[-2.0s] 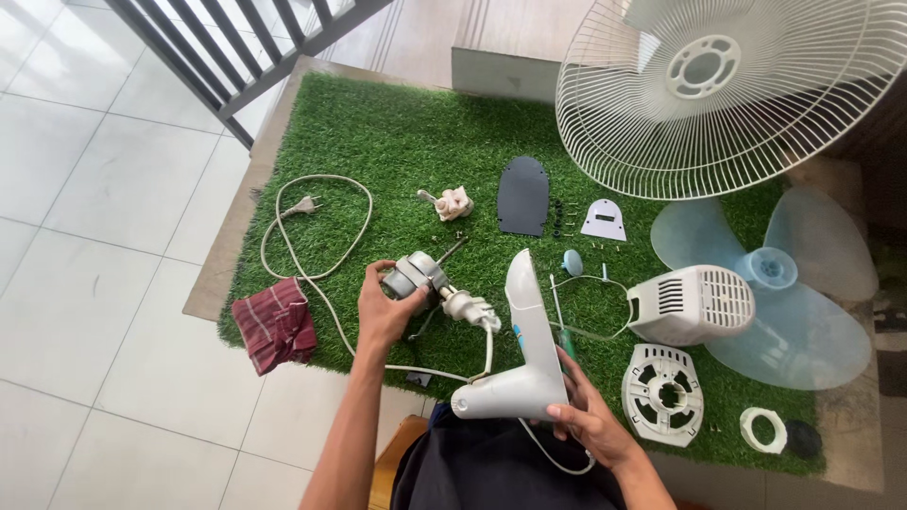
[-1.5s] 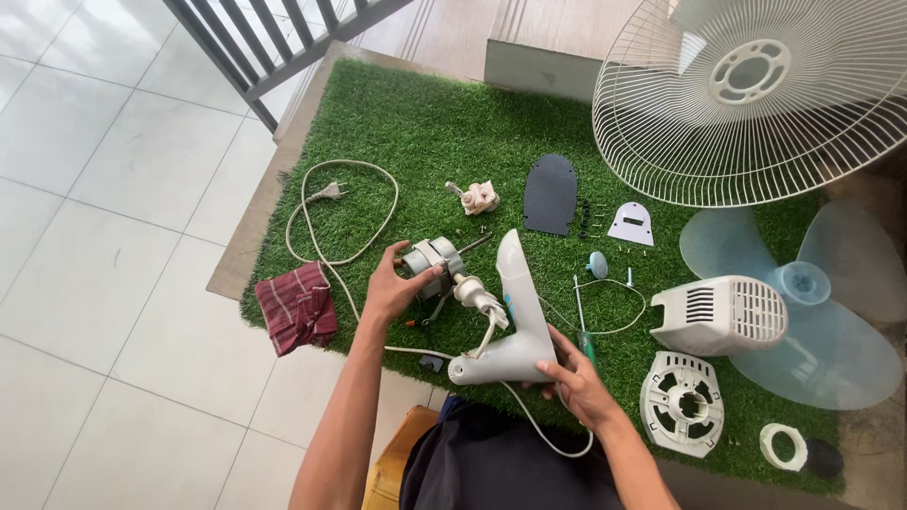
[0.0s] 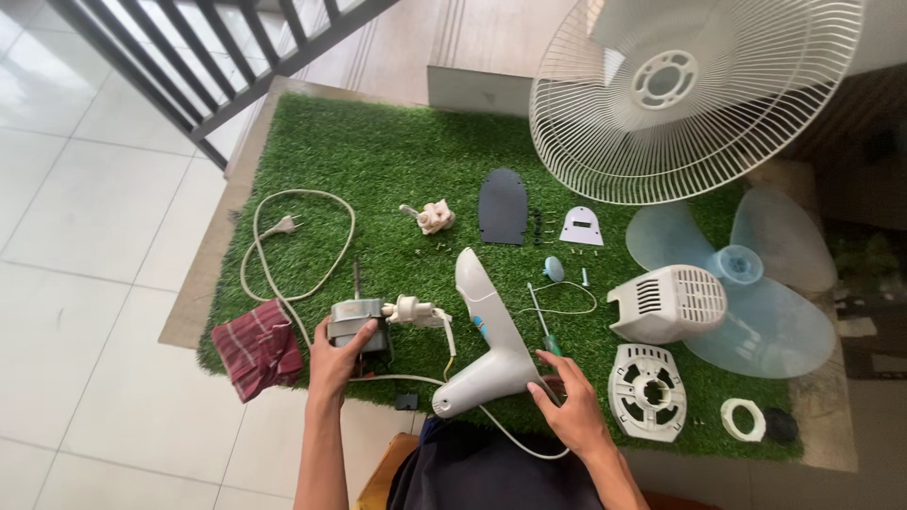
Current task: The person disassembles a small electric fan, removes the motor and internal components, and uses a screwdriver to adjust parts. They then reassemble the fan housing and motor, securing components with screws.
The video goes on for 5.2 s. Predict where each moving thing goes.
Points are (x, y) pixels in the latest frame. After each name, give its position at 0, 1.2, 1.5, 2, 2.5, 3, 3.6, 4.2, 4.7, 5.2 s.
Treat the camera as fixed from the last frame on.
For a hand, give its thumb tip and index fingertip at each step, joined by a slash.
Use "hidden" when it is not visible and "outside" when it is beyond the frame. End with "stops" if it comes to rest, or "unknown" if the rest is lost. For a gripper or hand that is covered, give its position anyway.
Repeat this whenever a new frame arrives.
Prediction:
grey metal fan motor: (357, 324) (383, 343) (374, 344) (317, 393) (238, 508) outside outside (373, 433) (503, 377) (503, 378)
white plastic fan stand: (499, 343) (502, 344) (498, 349) (497, 342) (427, 310) (308, 290) (351, 306) (362, 285) stops
left hand: (372, 325)/(337, 315) (410, 360)/(354, 338) (408, 360)/(345, 340) (349, 409)/(275, 389) outside outside outside (395, 440)/(336, 416) (505, 422)/(478, 372) (516, 414)/(476, 348)
right hand: (532, 386)/(540, 352) (555, 398)/(548, 372) (518, 404)/(509, 378) (510, 374)/(520, 345) (445, 315)/(439, 306) (318, 279)/(308, 278) (367, 299)/(364, 286) (412, 428)/(444, 355) (524, 344)/(490, 325) (519, 348)/(489, 317)

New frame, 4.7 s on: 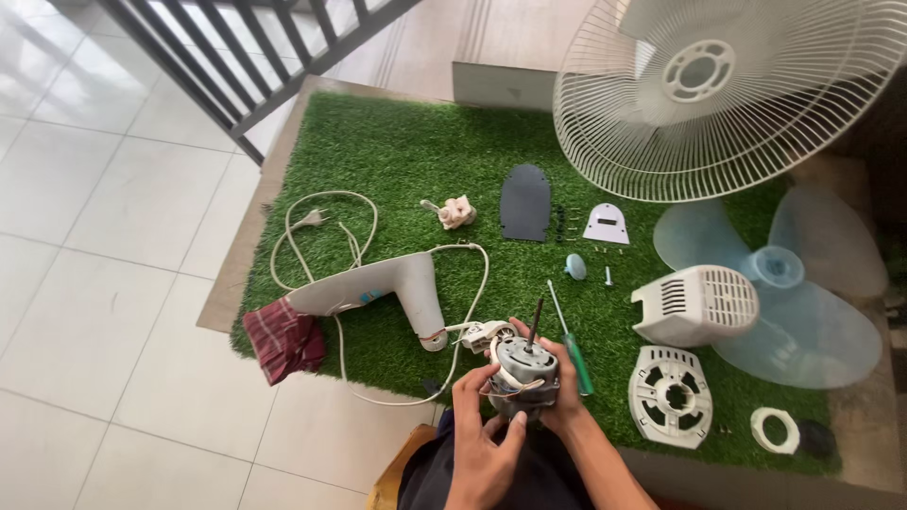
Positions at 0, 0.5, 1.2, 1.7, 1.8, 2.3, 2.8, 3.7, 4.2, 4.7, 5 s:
grey metal fan motor: (522, 373) (522, 374) (529, 362) (520, 377) (514, 375) (513, 365) (511, 362) (505, 342) (506, 354) (504, 364) (504, 369)
cream plastic oscillation gearbox: (455, 213) (455, 213) (455, 213) (455, 213) (455, 213) (455, 213) (455, 213) (461, 209) (504, 241) (506, 297) (507, 305)
left hand: (522, 417)/(496, 366) (534, 411)/(495, 343) (542, 384)/(507, 328) (516, 426)/(515, 340) (513, 420)/(513, 337) (511, 403)/(500, 322) (528, 395)/(496, 324) (514, 373)/(492, 316) (515, 389)/(490, 328) (517, 402)/(456, 343) (500, 373)/(459, 342)
right hand: (545, 340)/(511, 320) (539, 344)/(511, 312) (555, 335)/(520, 317) (538, 374)/(505, 356) (528, 375)/(498, 357) (530, 396)/(509, 408) (548, 338)/(542, 330) (464, 224)/(457, 201) (513, 235)/(502, 235) (499, 313)/(505, 286) (499, 317)/(505, 291)

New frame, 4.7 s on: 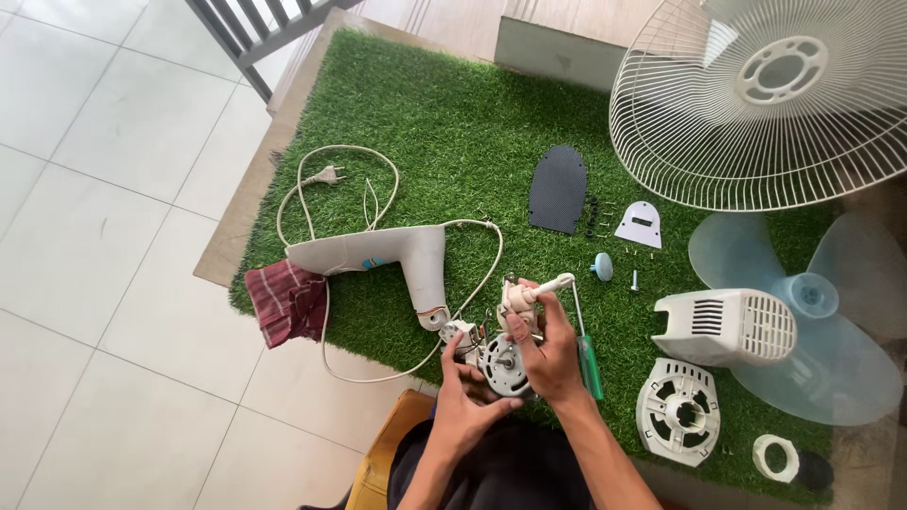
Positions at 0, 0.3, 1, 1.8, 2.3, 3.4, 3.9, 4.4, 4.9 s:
grey metal fan motor: (507, 366) (508, 371) (529, 368) (518, 371) (525, 377) (525, 373) stops
cream plastic oscillation gearbox: (520, 300) (521, 314) (595, 344) (591, 376) (593, 378) (587, 372) (597, 373) (578, 382) (580, 354)
left hand: (518, 407)/(458, 338) (505, 378)/(461, 336) (538, 375)/(526, 334) (515, 371)/(509, 334) (524, 375)/(516, 339) (513, 395)/(511, 334) (515, 395)/(512, 336) (520, 395)/(514, 335) (524, 393)/(518, 334)
right hand: (511, 317)/(519, 287) (511, 321)/(519, 293) (610, 332)/(596, 325) (611, 384)/(590, 346) (607, 393)/(593, 343) (590, 385)/(595, 361) (618, 400)/(596, 342) (576, 413)/(590, 345) (616, 346)/(578, 335)

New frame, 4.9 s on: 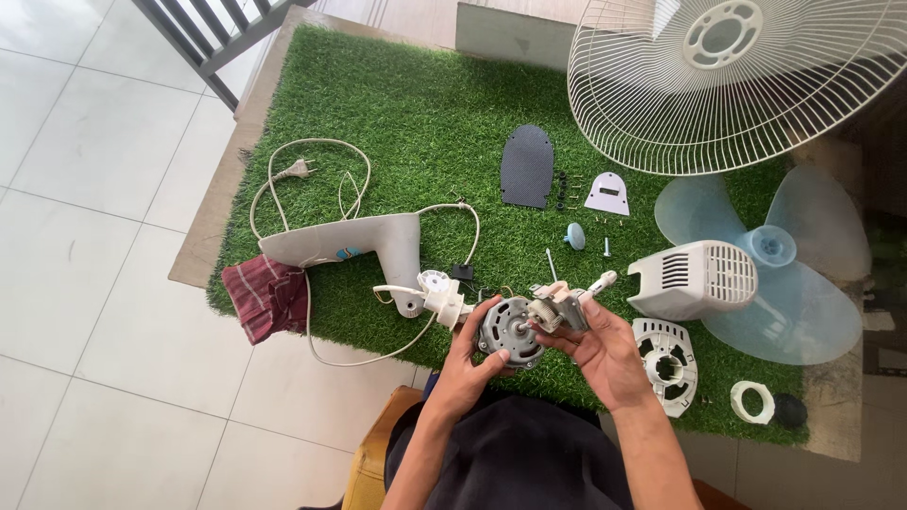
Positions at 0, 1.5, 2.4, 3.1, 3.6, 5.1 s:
cream plastic oscillation gearbox: (557, 307) (558, 327) (576, 332) (520, 310) (513, 303) (513, 305)
right hand: (592, 303)/(556, 296) (559, 355)/(561, 307) (592, 332)/(580, 301) (512, 327)/(515, 298) (504, 317)/(501, 284) (536, 308)/(522, 298)

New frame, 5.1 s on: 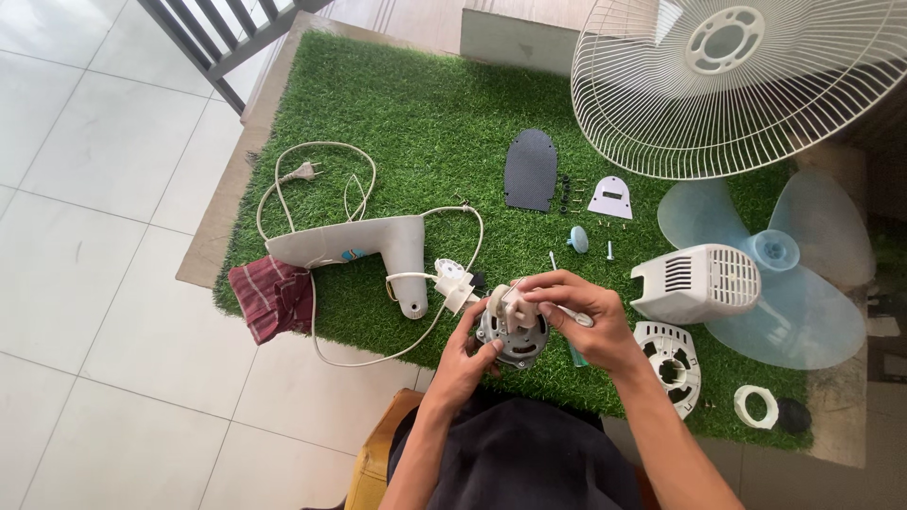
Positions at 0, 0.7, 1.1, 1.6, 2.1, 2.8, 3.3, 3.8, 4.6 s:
grey metal fan motor: (512, 336) (513, 331) (520, 334) (516, 333) (504, 339) (502, 345) (499, 348) (496, 353) (499, 331)
cream plastic oscillation gearbox: (517, 309) (530, 314) (531, 317) (523, 316) (510, 329) (508, 335) (503, 338) (497, 349) (500, 330)
left hand: (501, 344)/(492, 301) (509, 345)/(499, 299) (519, 347)/(506, 299) (516, 345)/(505, 298) (507, 341)/(494, 306) (505, 334)/(492, 310) (494, 342)/(492, 305) (501, 358)/(490, 313) (503, 336)/(493, 302)
right hand: (540, 313)/(527, 303) (532, 338)/(539, 304) (547, 326)/(535, 303) (539, 326)/(522, 306) (524, 344)/(513, 315) (519, 357)/(509, 317) (511, 360)/(503, 325) (533, 352)/(523, 322) (478, 258)/(484, 244)

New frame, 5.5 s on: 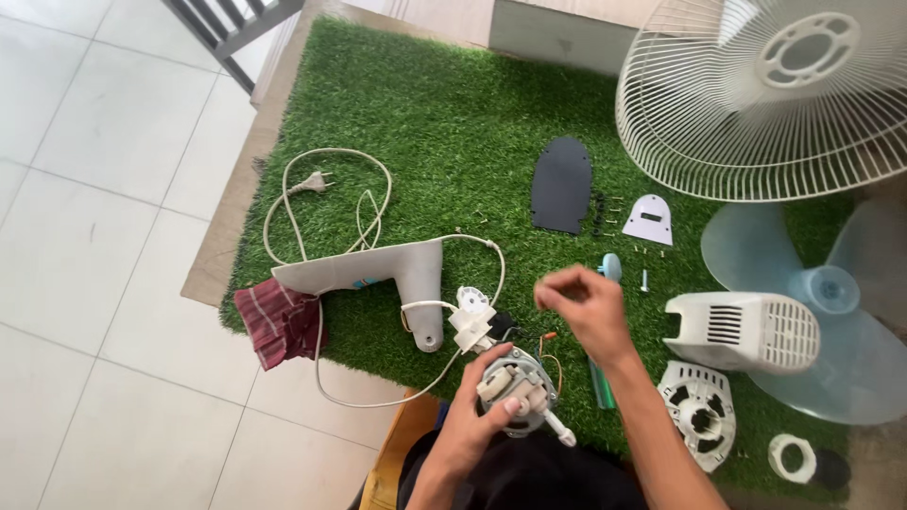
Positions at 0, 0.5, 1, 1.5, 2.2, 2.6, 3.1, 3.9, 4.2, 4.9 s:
grey metal fan motor: (513, 392) (522, 409) (529, 424) (530, 425) (532, 421) stops
cream plastic oscillation gearbox: (514, 394) (521, 412) (528, 425) (530, 427) (532, 423) (531, 421) stops
green-handled screwdriver: (595, 368) (595, 368) (595, 368) (595, 368) (595, 368) (595, 368) (595, 368) (599, 346) (621, 352) (661, 487)
small metal screw: (539, 297) (556, 398) (555, 404) (552, 401) (557, 400) (557, 398) (557, 398) (556, 408) stops
left hand: (513, 404)/(508, 349) (526, 431)/(517, 364) (535, 444)/(525, 374) (537, 446)/(525, 375) (540, 442)/(528, 372) (539, 440)/(528, 371) (535, 441)/(524, 370) stops
right hand: (542, 294)/(544, 291) (569, 409)/(561, 398) (564, 414)/(554, 405) (564, 408)/(554, 402) (565, 406)/(559, 403) (562, 404)/(558, 405) (564, 416)/(558, 400) (589, 375)/(611, 351) (626, 381)/(636, 366) outside/(713, 488)

